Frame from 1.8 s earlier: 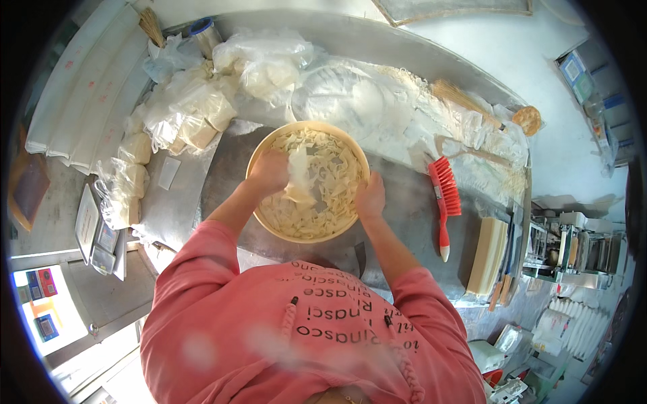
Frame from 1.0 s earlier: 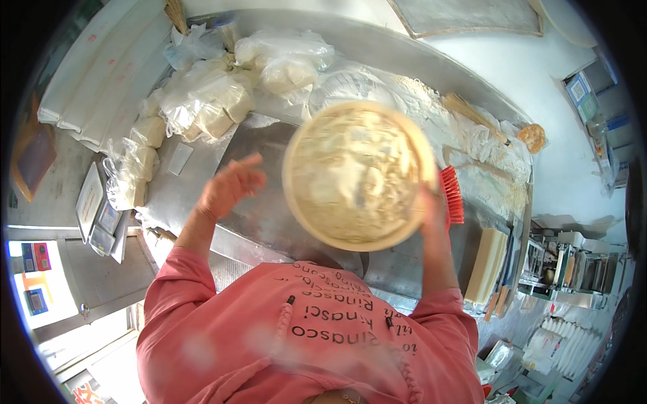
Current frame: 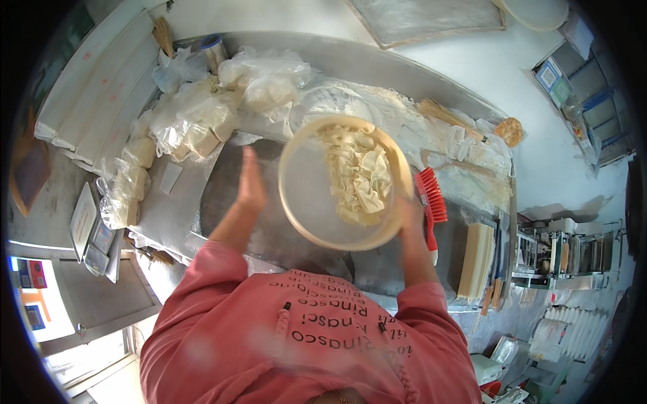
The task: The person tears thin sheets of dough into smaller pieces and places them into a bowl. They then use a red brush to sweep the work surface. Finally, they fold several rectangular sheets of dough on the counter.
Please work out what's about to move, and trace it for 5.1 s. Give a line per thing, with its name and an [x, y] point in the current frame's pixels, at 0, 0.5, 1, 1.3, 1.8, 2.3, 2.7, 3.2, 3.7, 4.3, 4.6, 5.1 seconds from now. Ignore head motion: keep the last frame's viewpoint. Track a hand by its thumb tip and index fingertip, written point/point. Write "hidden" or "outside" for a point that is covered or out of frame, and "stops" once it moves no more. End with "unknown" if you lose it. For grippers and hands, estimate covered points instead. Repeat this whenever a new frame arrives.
round wooden sieve: [346, 182] [317, 194] [193, 173] [177, 198] [173, 192] [241, 167] [325, 156] [376, 166] [305, 192] stops
pile of dough scraps: [358, 174] [331, 195] [205, 163] [187, 190] [181, 181] [252, 162] [341, 165] [354, 168] [292, 190] [309, 199] stops
red hand brush: [432, 205] [432, 205] [292, 262] [278, 188] [233, 194] [419, 199] [426, 213] stops
left hand: [242, 156]/[251, 150] [264, 218]/[274, 215] [176, 233]/[183, 223] [168, 256]/[174, 248] [166, 248]/[172, 243] [218, 217]/[226, 214] [263, 178]/[275, 176] [199, 160]/[209, 161] [310, 223]/[323, 197] [292, 205]/[296, 192] [308, 193]/[312, 177] [286, 201]/[291, 180]
right hand: [400, 201]/[402, 194] [409, 208]/[425, 198] [328, 267]/[332, 269] [308, 209]/[311, 208] [243, 190]/[250, 198] [424, 231]/[432, 229] [380, 166]/[378, 165] [411, 181]/[406, 184] [355, 199]/[363, 187] [356, 201]/[360, 193] stops

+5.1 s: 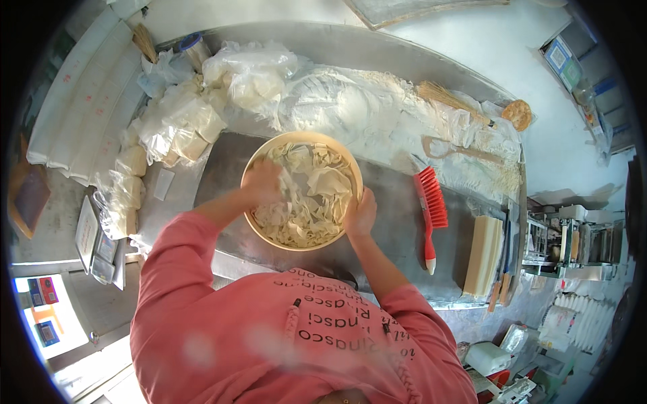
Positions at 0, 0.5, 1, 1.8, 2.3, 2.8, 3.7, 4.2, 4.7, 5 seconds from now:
round wooden sieve: [302, 191] [302, 191] [299, 191] [362, 191] [332, 182] [336, 228] [279, 341] [264, 319] [359, 351] [277, 228]
pile of dough scraps: [303, 197] [304, 195] [301, 202] [348, 203] [343, 193] [309, 219] [258, 342] [240, 301] [248, 298] hidden
gray-green basin: hidden hidden hidden hidden hidden hidden [273, 257] [242, 276] [242, 276] hidden
left hand: [283, 200]/[288, 177] [307, 204]/[307, 187] [311, 176]/[302, 159] [203, 147]/[210, 137] [210, 164]/[220, 148] [195, 182]/[207, 170] [261, 261]/[270, 266] [233, 291]/[244, 296] [306, 331]/[324, 315] [223, 231]/[239, 220]
right hand: [355, 199]/[359, 189] [354, 199]/[359, 189] [349, 199]/[358, 190] [416, 203]/[408, 201] [398, 216]/[393, 213] [396, 256]/[393, 243] [331, 346]/[325, 341] [313, 305]/[311, 311] [443, 352]/[428, 345] [424, 250]/[444, 244]

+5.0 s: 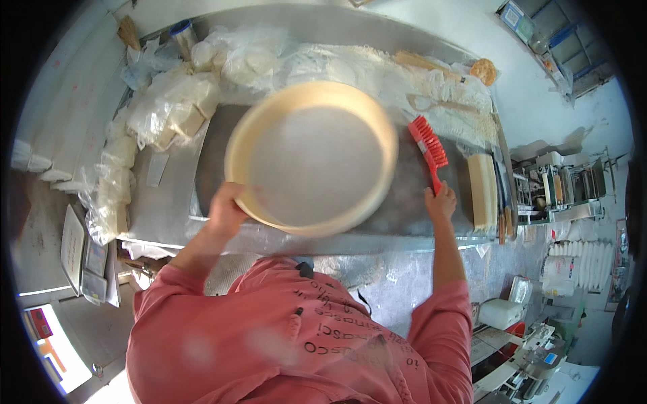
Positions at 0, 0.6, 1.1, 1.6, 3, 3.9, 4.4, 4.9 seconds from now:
round wooden sieve: [311, 159] [276, 39] [327, 81] [370, 82] [343, 89] [386, 94] [408, 104] [410, 106]
red hand brush: [430, 150] [275, 179] [413, 128] [499, 174] [492, 165] stops
stack of long dough sheets: [483, 191] [483, 191] [483, 191] [483, 191] [263, 142] [258, 139] [260, 138] [281, 116]
left hand: [240, 188]/[254, 178] [222, 74]/[229, 78] [282, 101]/[279, 107] [455, 152]/[450, 144] [218, 149]/[212, 144] [190, 183]/[186, 181] [230, 146]/[214, 146] [244, 131]/[233, 131]
right hand: [431, 193]/[447, 185] [305, 196]/[307, 202] [419, 157]/[417, 164] [500, 199]/[504, 199] [353, 129]/[363, 131] [291, 168]/[289, 156] [396, 133]/[407, 120] [322, 123]/[333, 114]

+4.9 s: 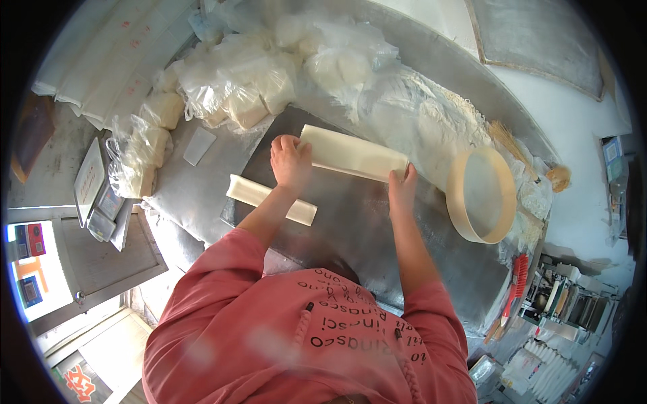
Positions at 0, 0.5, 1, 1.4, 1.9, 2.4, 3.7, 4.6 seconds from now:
narrow dough strip: [271, 200] [271, 200] [271, 200] [271, 200] [271, 200] [271, 200] [274, 202] [255, 189]
thin rectangular dough sheet: hidden hidden [355, 148] [365, 153] [358, 229] [352, 231] hidden hidden
thin rectangular dough sheet: hidden hidden hidden hidden [337, 159] [343, 158] [356, 226] [370, 224]
left hand: [306, 146]/[295, 141] [303, 145]/[300, 144] [314, 130]/[310, 127] [306, 137]/[314, 132] [311, 236]/[311, 234] [323, 165]/[322, 169] [298, 211]/[300, 201] [335, 193]/[333, 188]
right hand: [391, 172]/[405, 164] [368, 186]/[380, 162] [357, 181]/[371, 157] [419, 168]/[414, 156] [395, 263]/[393, 256] [357, 201]/[368, 174] [393, 260]/[389, 244] [412, 218]/[418, 216]

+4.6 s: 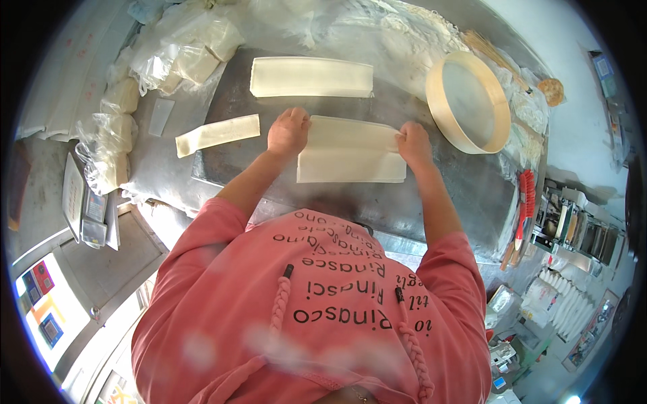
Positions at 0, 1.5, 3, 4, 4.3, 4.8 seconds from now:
thin rectangular dough sheet: hidden hidden [349, 70] [350, 148] stops
left hand: [305, 123]/[301, 118] [319, 185]/[325, 159] [284, 80]/[287, 75] [258, 93]/[254, 95] [258, 84]/[252, 85] [271, 43]/[269, 41]
right hand: [397, 136]/[403, 134] [389, 165]/[399, 151] [416, 97]/[409, 79] [385, 165]/[386, 146] [350, 124]/[348, 108] [372, 72]/[366, 57]

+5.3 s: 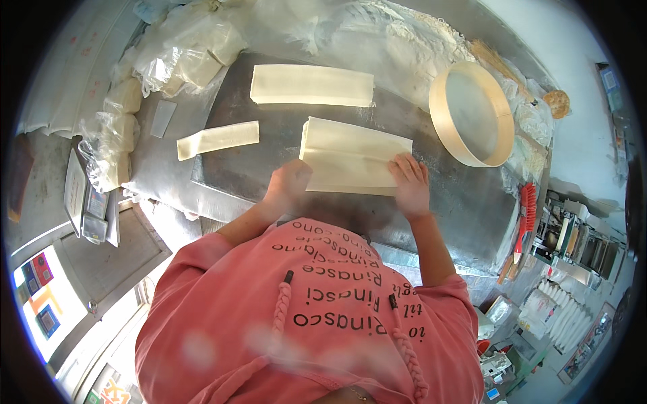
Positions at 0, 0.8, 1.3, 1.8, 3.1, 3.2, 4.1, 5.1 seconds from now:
thin rectangular dough sheet: hidden hidden [305, 77] [360, 109] [349, 159] [349, 159] hidden hidden
left hand: [307, 175]/[306, 172] [258, 89]/[252, 89] [267, 68]/[264, 71] [296, 127]/[301, 122] [263, 88]/[256, 89] [263, 88]/[256, 88] [306, 171]/[307, 168] [261, 88]/[254, 89]
right hand: [402, 179]/[394, 163] [361, 149]/[361, 132] [321, 99]/[324, 75] [424, 142]/[416, 126] [348, 171]/[350, 151] [340, 157]/[341, 139] [406, 183]/[399, 166] [355, 156]/[356, 143]

